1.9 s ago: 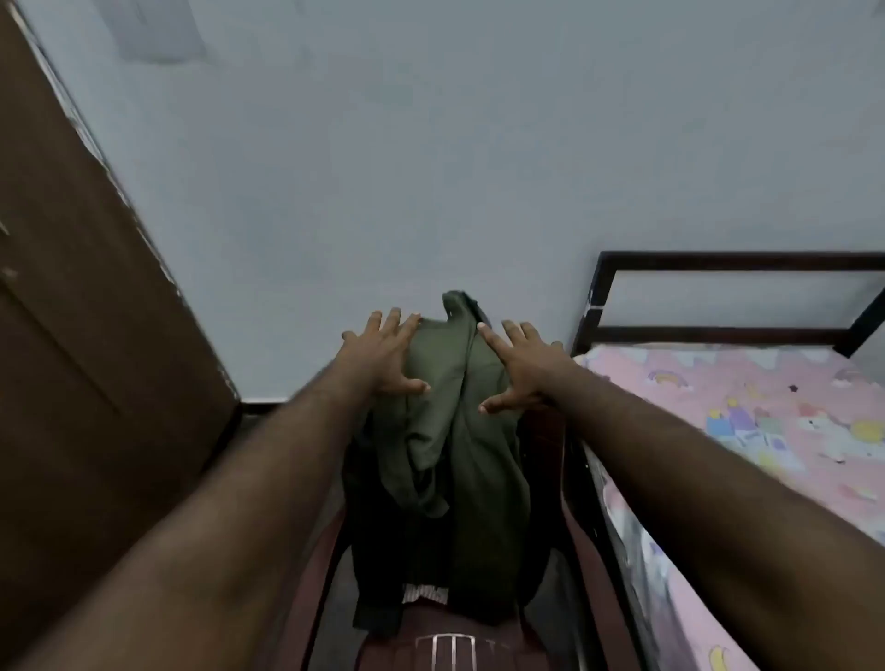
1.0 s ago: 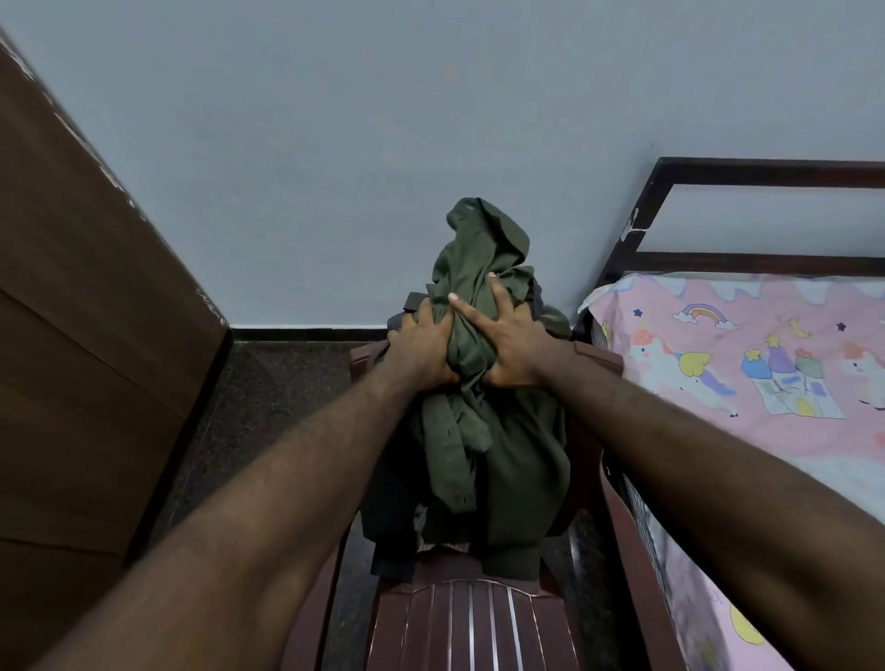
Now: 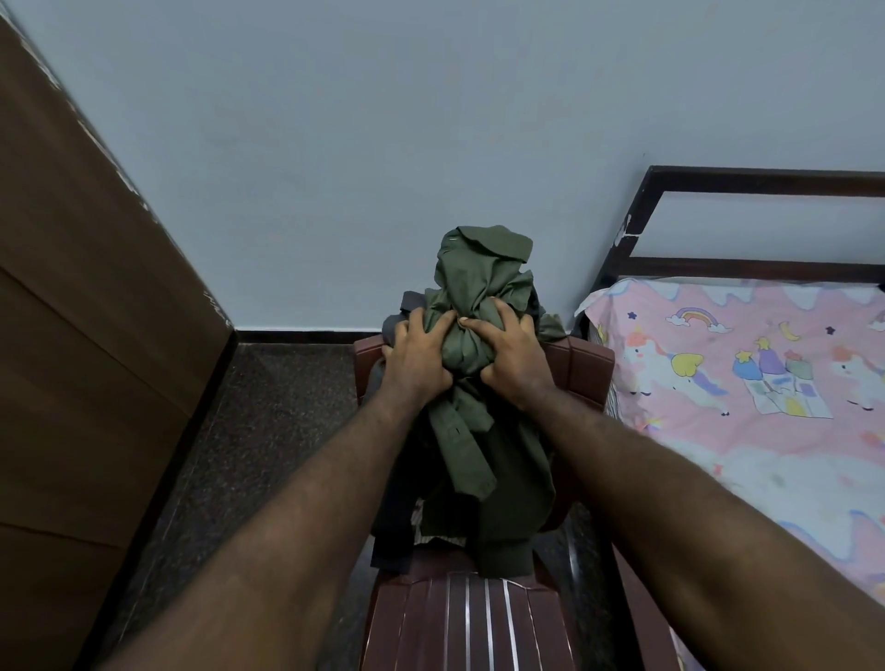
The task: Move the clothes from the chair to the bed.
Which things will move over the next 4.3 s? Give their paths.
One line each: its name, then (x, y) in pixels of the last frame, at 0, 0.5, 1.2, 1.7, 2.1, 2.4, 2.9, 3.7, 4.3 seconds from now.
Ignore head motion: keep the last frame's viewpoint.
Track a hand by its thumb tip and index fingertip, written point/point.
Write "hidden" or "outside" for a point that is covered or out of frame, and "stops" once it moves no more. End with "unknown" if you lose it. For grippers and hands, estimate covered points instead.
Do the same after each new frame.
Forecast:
bundle of olive green and dark clothes: (467, 398) (464, 400) (554, 437) outside hidden hidden hidden hidden hidden
left hand: (442, 365)/(450, 314) (435, 371)/(453, 333) (516, 331)/(552, 287) outside unknown
right hand: (495, 365)/(462, 320) (486, 369)/(461, 333) (589, 336)/(552, 288) outside unknown

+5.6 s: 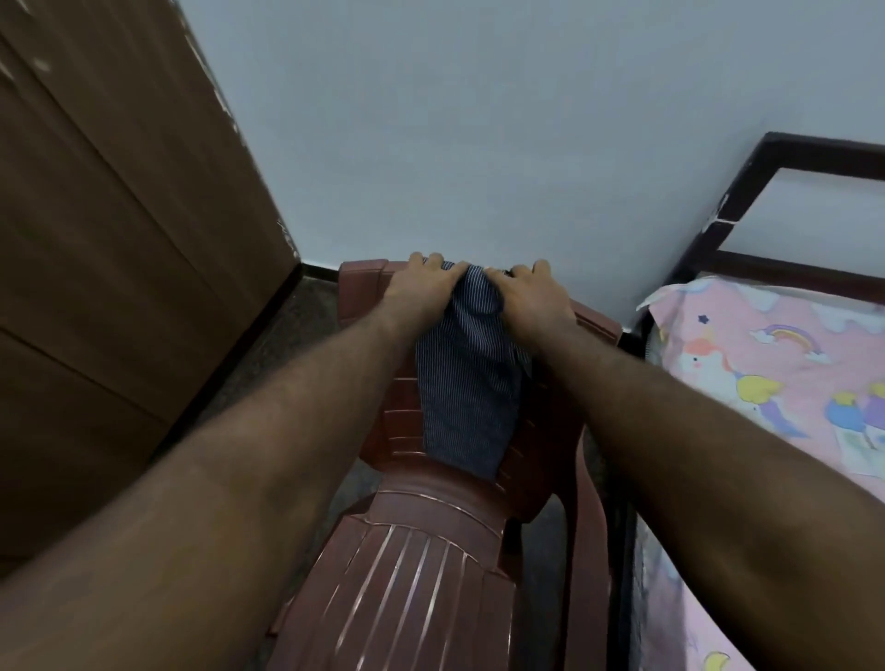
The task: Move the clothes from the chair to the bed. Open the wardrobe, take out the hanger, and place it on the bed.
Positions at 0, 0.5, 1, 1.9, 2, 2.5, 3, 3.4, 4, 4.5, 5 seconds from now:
blue striped garment: (470, 367) (483, 342) (810, 404) hidden hidden hidden hidden hidden hidden hidden hidden
left hand: (439, 292)/(459, 257) (459, 220)/(468, 220) outside unknown
right hand: (502, 296)/(491, 262) (560, 260)/(541, 252) unknown

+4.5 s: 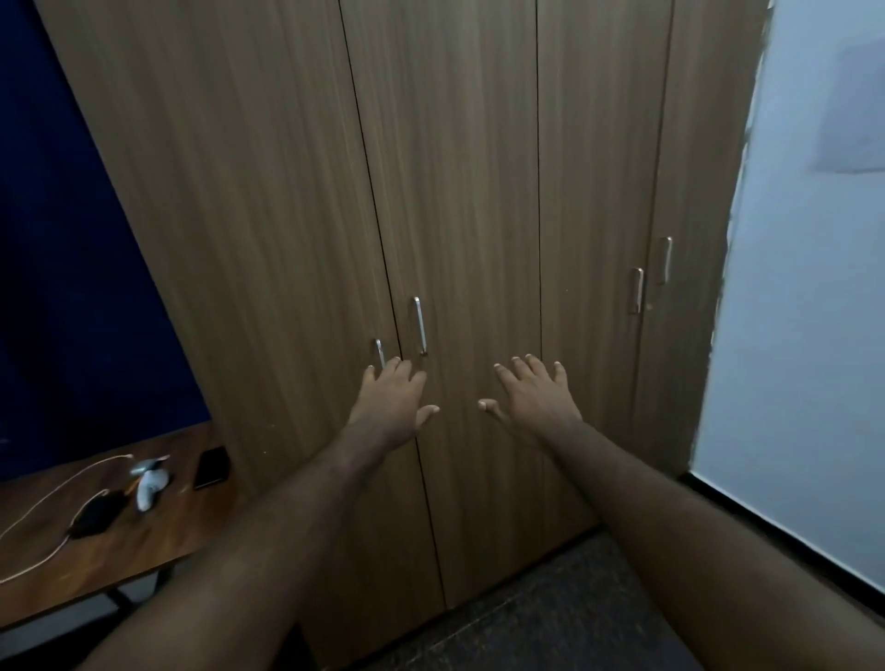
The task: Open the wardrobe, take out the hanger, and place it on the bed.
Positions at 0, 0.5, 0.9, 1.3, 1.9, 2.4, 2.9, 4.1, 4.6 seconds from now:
wooden wardrobe door with handle and lock: (470, 297) (470, 297) (470, 297) (474, 292) (493, 287) (487, 290) (484, 304) (570, 281) (549, 307)
left hand: (437, 404)/(421, 372) (392, 323)/(391, 301) (388, 328)/(384, 307) (367, 285)/(386, 305) (363, 282)/(400, 302) (406, 332)/(417, 310) (490, 343)/(485, 310) (610, 339)/(621, 305) (466, 345)/(469, 348)
right hand: (481, 395)/(498, 359) (418, 321)/(432, 297) (410, 318)/(410, 306) (425, 305)/(411, 304) (437, 302)/(429, 315) (431, 280)/(407, 269) (489, 290)/(491, 280) (667, 279)/(665, 260) (533, 350)/(547, 335)

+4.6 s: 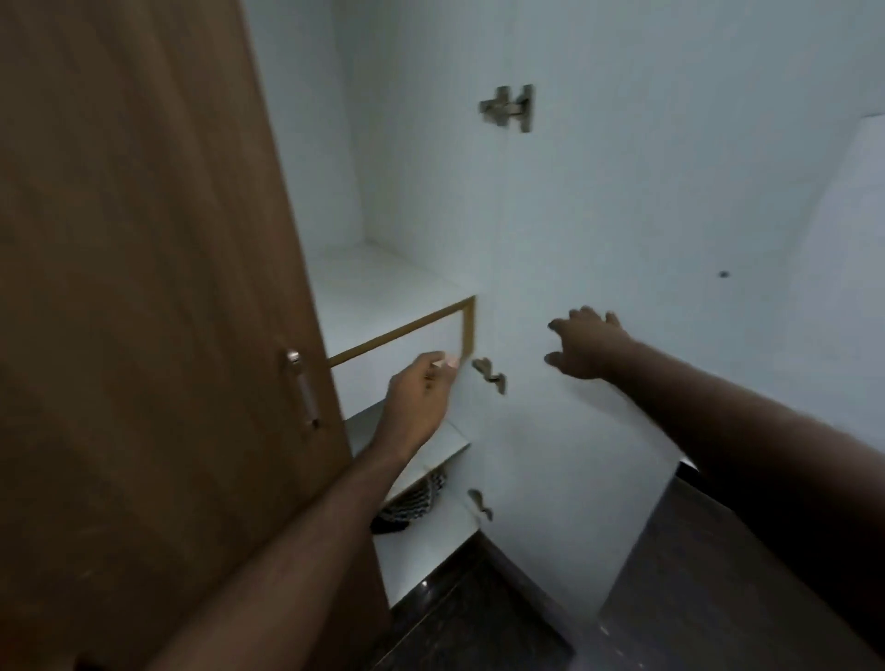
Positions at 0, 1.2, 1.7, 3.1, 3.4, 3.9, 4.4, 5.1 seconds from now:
wooden wardrobe door with handle: (159, 332) (164, 411) outside hidden hidden hidden hidden hidden
left hand: (451, 360)/(452, 361) (250, 480)/(324, 468) outside/(122, 589) (111, 462)/(43, 396) (150, 375)/(112, 339) (135, 372)/(108, 335) (150, 341)/(155, 344) (100, 21)/outside
right hand: (544, 356)/(555, 329) (358, 320)/(295, 351) outside (185, 451)/(151, 401) (206, 369)/(190, 334) (180, 354)/(164, 306) (210, 319)/(208, 324) (134, 39)/outside

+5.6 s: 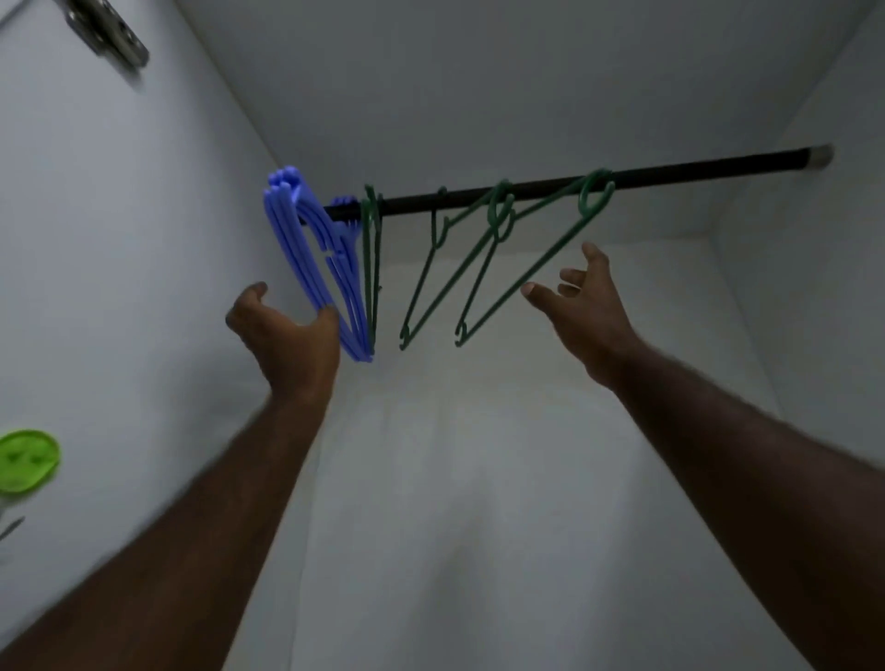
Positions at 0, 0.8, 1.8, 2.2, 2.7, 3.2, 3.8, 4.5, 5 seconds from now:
bunch of blue and green hangers: (387, 263) (431, 252) (465, 232) (471, 286) (518, 585) outside outside outside outside
left hand: (329, 309)/(273, 289) (434, 248)/(432, 221) (495, 204)/(489, 193) (494, 200)/(492, 195) (531, 444)/(514, 437) (573, 666)/(557, 654) outside outside outside
right hand: (526, 286)/(582, 246) (440, 249)/(441, 219) (510, 191)/(501, 180) (509, 186)/(502, 183) (541, 444)/(542, 450) outside outside outside outside

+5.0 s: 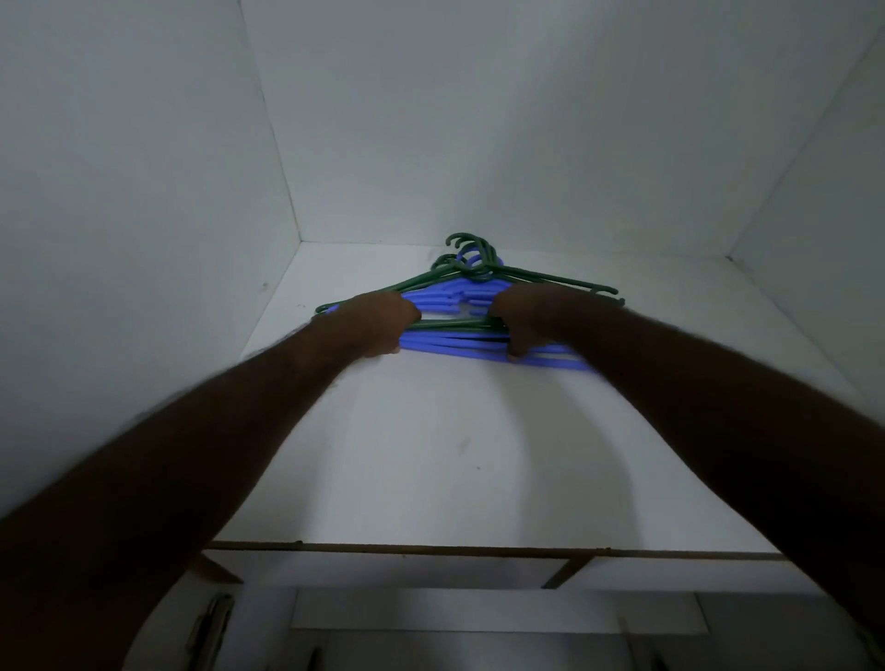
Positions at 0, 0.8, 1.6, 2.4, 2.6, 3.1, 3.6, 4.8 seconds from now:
bunch of blue and green hangers: (467, 311) (451, 339) (471, 364) (504, 407) (541, 446) outside outside hidden
left hand: (396, 338)/(404, 323) (444, 268)/(415, 275) (448, 379)/(415, 352) (475, 432)/(473, 422) (521, 484)/(512, 432) outside outside unknown
right hand: (506, 356)/(503, 323) (506, 361)/(512, 316) (552, 326)/(598, 324) (546, 380)/(558, 378) (591, 427)/(630, 417) outside outside unknown

